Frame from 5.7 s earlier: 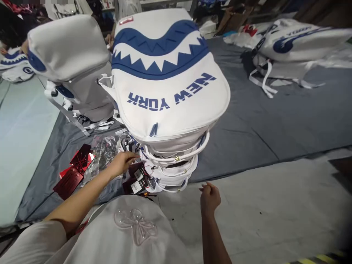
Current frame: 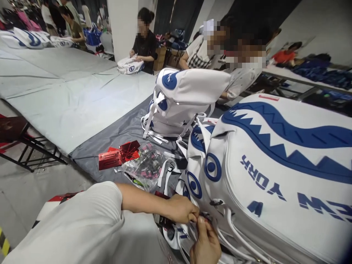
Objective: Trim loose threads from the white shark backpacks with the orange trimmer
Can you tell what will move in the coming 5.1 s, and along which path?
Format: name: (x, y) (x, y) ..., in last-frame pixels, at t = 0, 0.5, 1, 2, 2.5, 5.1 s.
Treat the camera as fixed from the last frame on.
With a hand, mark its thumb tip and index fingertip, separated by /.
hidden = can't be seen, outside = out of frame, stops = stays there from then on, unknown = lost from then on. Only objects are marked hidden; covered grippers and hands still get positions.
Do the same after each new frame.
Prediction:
single dark red hang tag: hidden hidden hidden (133, 145) (150, 149) hidden
left hand: (196, 221)/(195, 220) (195, 220)/(194, 219) (194, 220)/(192, 220) (131, 146)/(130, 146) (148, 144)/(150, 143) (203, 216)/(206, 216)
right hand: (200, 219)/(200, 220) (198, 218)/(199, 221) (200, 219)/(198, 220) (198, 219)/(200, 219) (206, 222)/(211, 219) (209, 211)/(210, 212)

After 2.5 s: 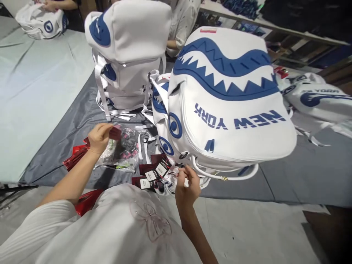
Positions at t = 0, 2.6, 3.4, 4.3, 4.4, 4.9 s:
single dark red hang tag: (114, 133) hidden (171, 156) (169, 153) (170, 153) (172, 156)
left hand: (109, 129)/(112, 127) (177, 171)/(179, 168) (171, 162)/(173, 165) (172, 163)/(169, 162) (171, 165)/(170, 166) (169, 162)/(169, 163)
right hand: (181, 171)/(184, 166) (180, 165)/(181, 163) (178, 160)/(175, 161) (175, 161)/(175, 162) (176, 162)/(175, 162) (175, 161)/(172, 163)

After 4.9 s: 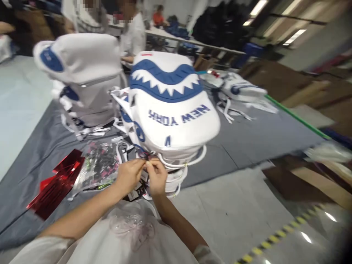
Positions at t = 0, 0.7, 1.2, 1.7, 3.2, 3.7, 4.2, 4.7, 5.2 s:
single dark red hang tag: (146, 158) (152, 159) (148, 162) (150, 164) (151, 168) (151, 163) (149, 167) (149, 169) (148, 176)
left hand: (144, 164)/(146, 166) (147, 166)/(150, 166) (147, 169)/(148, 168) (152, 170)/(153, 169) (152, 168)/(154, 167) (149, 166)/(150, 164) (149, 167)/(151, 166) (146, 167)/(148, 166) (146, 166)/(146, 165)
right hand: (149, 162)/(147, 165) (153, 164)/(151, 165) (153, 168)/(152, 169) (155, 169)/(156, 168) (153, 163)/(154, 160) (153, 163)/(155, 161) (151, 165)/(153, 164) (150, 165)/(152, 164) (148, 164)/(150, 164)

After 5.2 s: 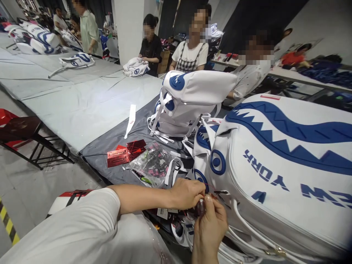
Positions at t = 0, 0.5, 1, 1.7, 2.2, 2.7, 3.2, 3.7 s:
bunch of red hang tags: (125, 153) (125, 153) (126, 148) (91, 121) (92, 129) stops
clear plastic bag of tags: (152, 165) (152, 165) (152, 165) (133, 126) (109, 119) (112, 125) stops
small black tag: hidden hidden hidden (130, 155) (130, 155) (133, 147) (133, 160) (114, 132)
single dark red hang tag: (200, 207) (191, 186) (191, 186) (191, 186) (191, 186) (191, 186) (191, 186) hidden
left hand: (202, 196)/(202, 195) (144, 157)/(138, 145) (133, 148)/(135, 147) (94, 117)/(95, 118) (96, 124)/(97, 125) (96, 128)/(92, 126) (107, 128)/(108, 129) (104, 130)/(105, 131)
right hand: (208, 196)/(209, 199) (180, 200)/(182, 199) (150, 178)/(153, 172) (140, 107)/(139, 112) (115, 111)/(113, 110) (133, 152)/(137, 147) (135, 165)/(137, 160) (119, 137)/(121, 138)

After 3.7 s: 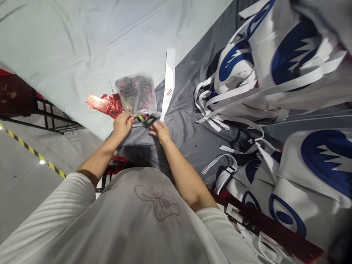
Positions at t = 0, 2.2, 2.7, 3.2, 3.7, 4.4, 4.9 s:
orange trimmer with metal nozzle: hidden (185, 163) (229, 169) (182, 162) (177, 164) (178, 164) (182, 167)
white strap with red label: (169, 84) (169, 84) (169, 84) (169, 84) (174, 83) (205, 58) (190, 80)
left hand: (132, 118)/(133, 117) (184, 171)/(190, 165) (183, 128)/(184, 118) (165, 94)/(163, 90) (175, 94)/(172, 92) (189, 91)/(187, 89) (188, 98)/(183, 101)
right hand: (154, 126)/(156, 125) (181, 161)/(187, 155) (236, 142)/(231, 139) (189, 139)/(183, 141) (177, 144)/(175, 147) (181, 148)/(176, 149) (185, 156)/(180, 153)

